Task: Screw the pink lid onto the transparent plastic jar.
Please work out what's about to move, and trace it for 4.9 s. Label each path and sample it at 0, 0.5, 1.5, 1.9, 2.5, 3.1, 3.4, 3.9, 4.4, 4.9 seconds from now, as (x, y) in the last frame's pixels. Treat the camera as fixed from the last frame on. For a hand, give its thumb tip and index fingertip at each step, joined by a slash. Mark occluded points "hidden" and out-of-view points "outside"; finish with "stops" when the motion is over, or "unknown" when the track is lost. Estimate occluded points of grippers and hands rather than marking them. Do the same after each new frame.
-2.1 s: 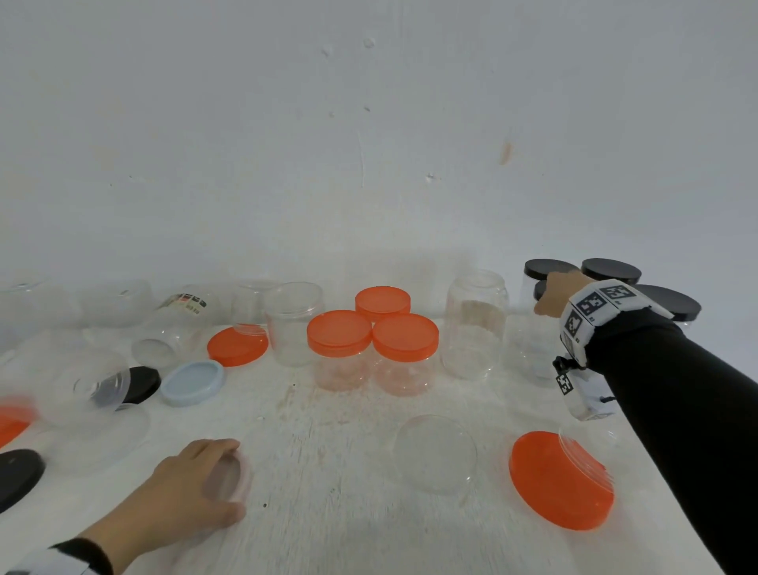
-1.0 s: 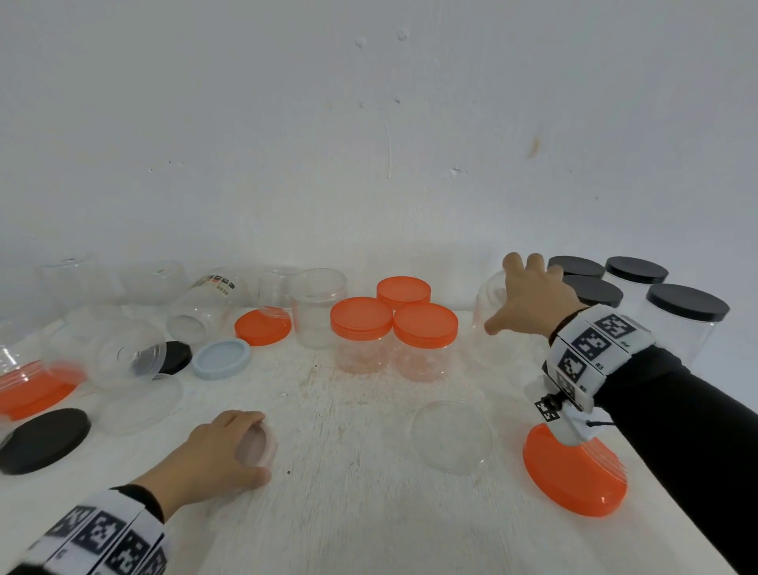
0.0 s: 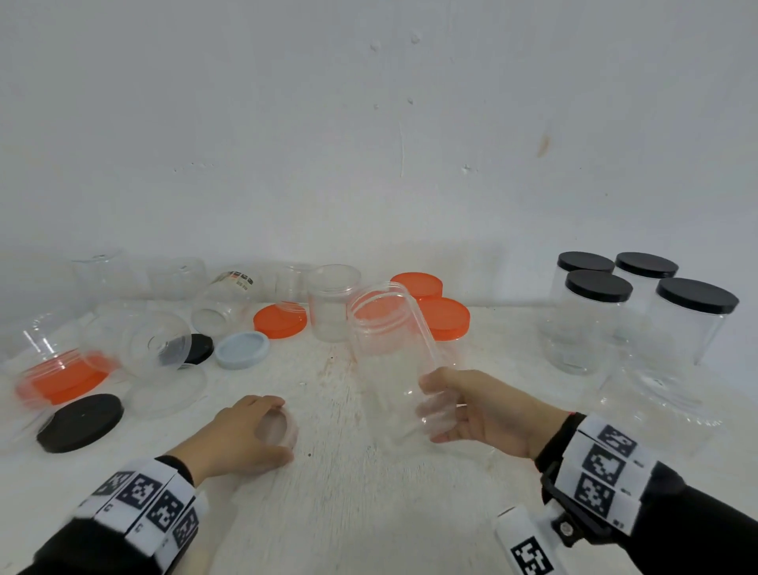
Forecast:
pink lid: (276, 430) (271, 391) (386, 327) (392, 336) (386, 338) (379, 340) (371, 340) stops
tall transparent plastic jar: (399, 362) (364, 370) (381, 403) (384, 406) (381, 405) (377, 404) stops
left hand: (295, 452)/(285, 397) (300, 401)/(283, 356) (414, 338)/(394, 288) (417, 352)/(396, 298) (416, 367)/(370, 283) (399, 423)/(363, 342) (399, 421)/(362, 343) stops
right hand: (419, 392)/(418, 396) (372, 444)/(387, 379) (366, 410)/(384, 333) (366, 413)/(385, 335) (367, 412)/(389, 333) (384, 368)/(397, 292) (355, 367)/(342, 308) (344, 360)/(342, 312) (353, 358)/(334, 310) (353, 358)/(324, 320)

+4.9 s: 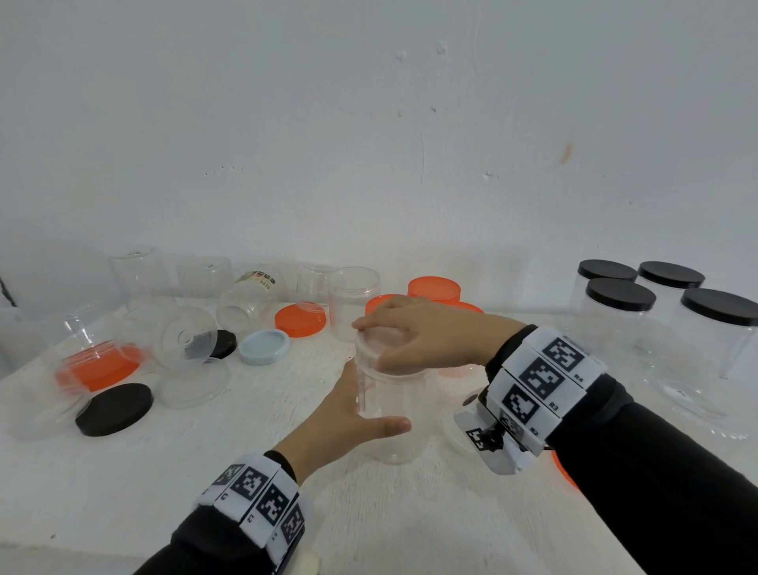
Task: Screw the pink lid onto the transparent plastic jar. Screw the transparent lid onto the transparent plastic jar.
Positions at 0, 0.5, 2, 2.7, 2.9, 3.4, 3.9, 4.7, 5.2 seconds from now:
pink lid: (390, 341) (390, 344) (400, 342) (368, 321) (341, 288) (336, 283) stops
tall transparent plastic jar: (391, 404) (393, 405) (393, 396) (362, 370) (338, 336) (335, 326) stops
medium transparent plastic jar: (180, 336) (180, 336) (180, 336) (176, 335) (180, 335) (184, 340) (200, 295) (298, 339) (341, 367)
left hand: (417, 420)/(381, 346) (416, 423)/(384, 343) (360, 412)/(360, 361) (195, 349)/(207, 302) (182, 364)/(213, 308) (168, 367)/(223, 317) (210, 324)/(224, 257) (258, 337)/(265, 329) (329, 391)/(314, 357)
right hand: (375, 356)/(347, 319) (363, 356)/(351, 322) (369, 360)/(361, 321) (335, 354)/(326, 299) (305, 304)/(312, 265) (302, 292)/(318, 266) (346, 327)/(362, 274) (481, 449)/(501, 396) (456, 460)/(471, 383)

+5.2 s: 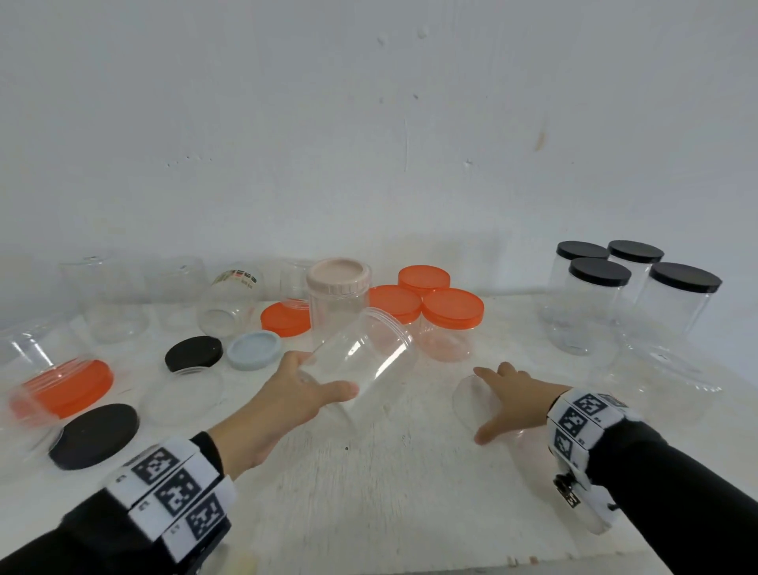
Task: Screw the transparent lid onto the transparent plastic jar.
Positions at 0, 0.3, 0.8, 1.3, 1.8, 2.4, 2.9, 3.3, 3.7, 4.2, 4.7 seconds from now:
transparent lid: (486, 405) (494, 393) (473, 359) (386, 357) (356, 376) stops
medium transparent plastic jar: (358, 364) (386, 371) (397, 406) (360, 418) (352, 426) (350, 426) (352, 428) stops
left hand: (358, 389)/(324, 356) (385, 400)/(349, 369) (378, 455)/(361, 370) (359, 451)/(340, 362) (372, 436)/(352, 357) (373, 433)/(348, 352) (373, 436)/(349, 355) (371, 437)/(354, 360) (371, 437)/(340, 351) stops
right hand: (473, 441)/(474, 366) (477, 423)/(480, 353) (453, 386)/(457, 317) (378, 411)/(361, 310) (357, 419)/(327, 335) (363, 420)/(323, 343) (336, 421)/(333, 343) (327, 409)/(331, 344) (336, 414)/(316, 355) (334, 415)/(315, 354) (344, 419)/(314, 352)

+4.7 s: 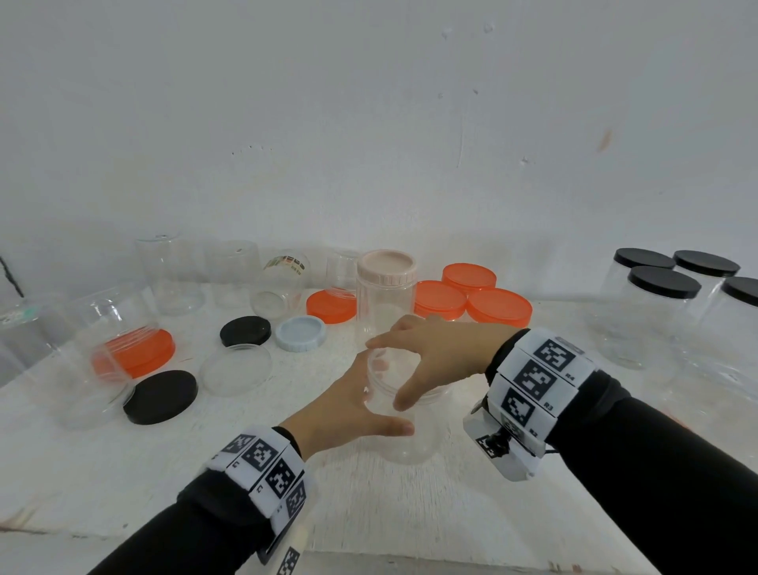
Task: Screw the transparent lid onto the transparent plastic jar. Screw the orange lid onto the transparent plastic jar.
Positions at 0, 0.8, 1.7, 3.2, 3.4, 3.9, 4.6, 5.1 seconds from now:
transparent lid: (407, 369) (404, 372) (441, 331) (486, 301) stops
medium transparent plastic jar: (405, 413) (404, 416) (443, 370) (483, 329) stops
orange lid: (669, 430) (669, 430) (669, 430) (702, 440) (699, 442) (582, 387) (366, 357) (336, 348)
wide transparent plastic jar: (722, 400) (722, 400) (723, 407) (731, 418) (743, 419) (667, 379) (435, 387) (396, 382)
left hand: (416, 424)/(387, 341) (416, 429)/(393, 343) (455, 380)/(423, 325) (666, 489)/(628, 392) (666, 492)/(628, 390) (544, 416)/(504, 354) (368, 363)/(336, 331) (350, 346)/(322, 321)
right hand: (392, 405)/(364, 339) (381, 402)/(375, 341) (673, 378)/(715, 356) (698, 411)/(730, 360) (710, 428)/(744, 356) (646, 408)/(676, 338) (429, 391)/(448, 341) (397, 405)/(420, 361)

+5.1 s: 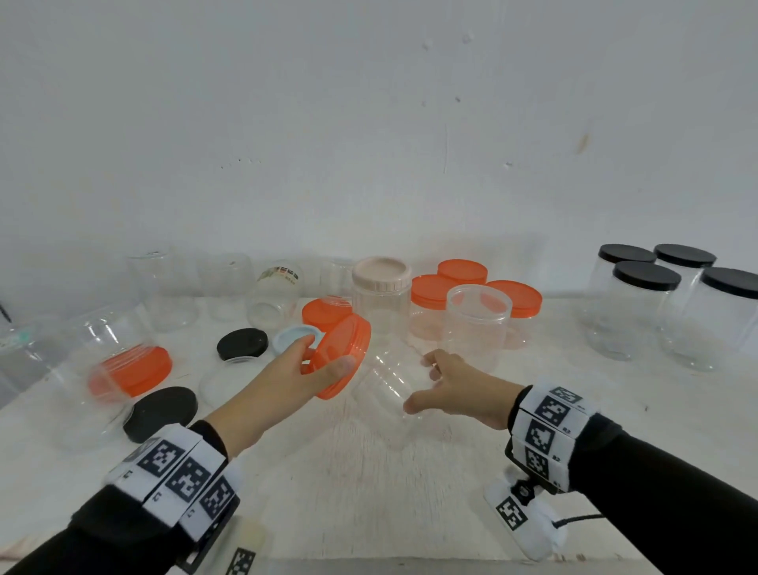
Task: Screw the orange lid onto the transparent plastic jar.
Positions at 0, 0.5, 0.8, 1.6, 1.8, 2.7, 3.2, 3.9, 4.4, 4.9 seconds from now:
orange lid: (340, 356) (388, 358) (425, 374) (417, 389) (417, 393) stops
wide transparent plastic jar: (397, 385) (422, 411) (420, 423) (416, 426) stops
left hand: (351, 353)/(320, 329) (412, 373)/(367, 320) (440, 407)/(405, 338) (421, 448)/(394, 362) (420, 444)/(399, 368) stops
right hand: (398, 409)/(418, 364) (440, 449)/(430, 369) (436, 449)/(427, 371) (409, 422)/(395, 339) (403, 431)/(379, 350) (406, 422)/(381, 360) (400, 425)/(376, 364) (396, 427)/(379, 358) (393, 430)/(371, 359) (392, 424)/(372, 359)

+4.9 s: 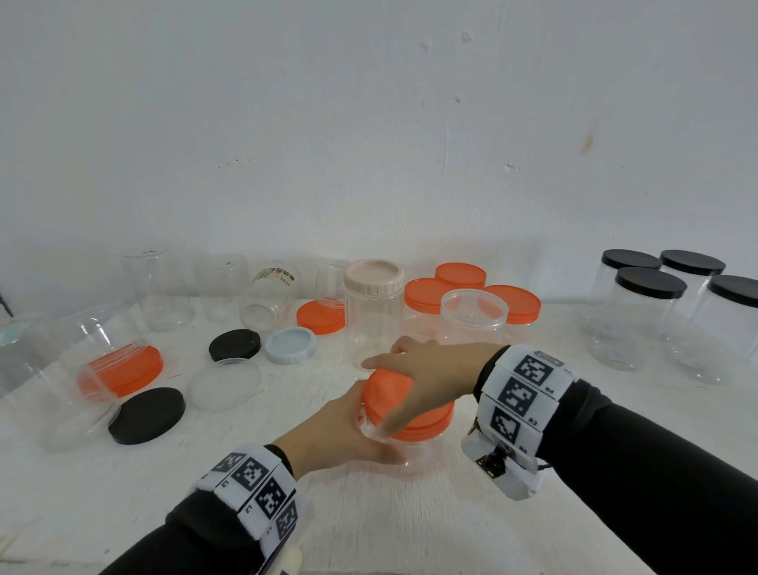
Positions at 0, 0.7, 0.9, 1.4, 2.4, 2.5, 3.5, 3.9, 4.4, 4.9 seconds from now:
left hand: (408, 459)/(388, 379) (409, 459)/(388, 380) (409, 460)/(389, 381) (410, 459)/(386, 381) (411, 460)/(388, 382) (410, 461)/(387, 381) (410, 458)/(389, 382) (411, 460)/(392, 380) (408, 460)/(390, 380) (387, 443)/(378, 385)
right hand: (374, 433)/(359, 365) (383, 430)/(365, 370) (370, 430)/(369, 363) (373, 436)/(365, 365) (373, 434)/(367, 363) (378, 436)/(362, 368) (365, 427)/(374, 366) (373, 433)/(372, 363) (373, 433)/(369, 362) (380, 415)/(383, 356)

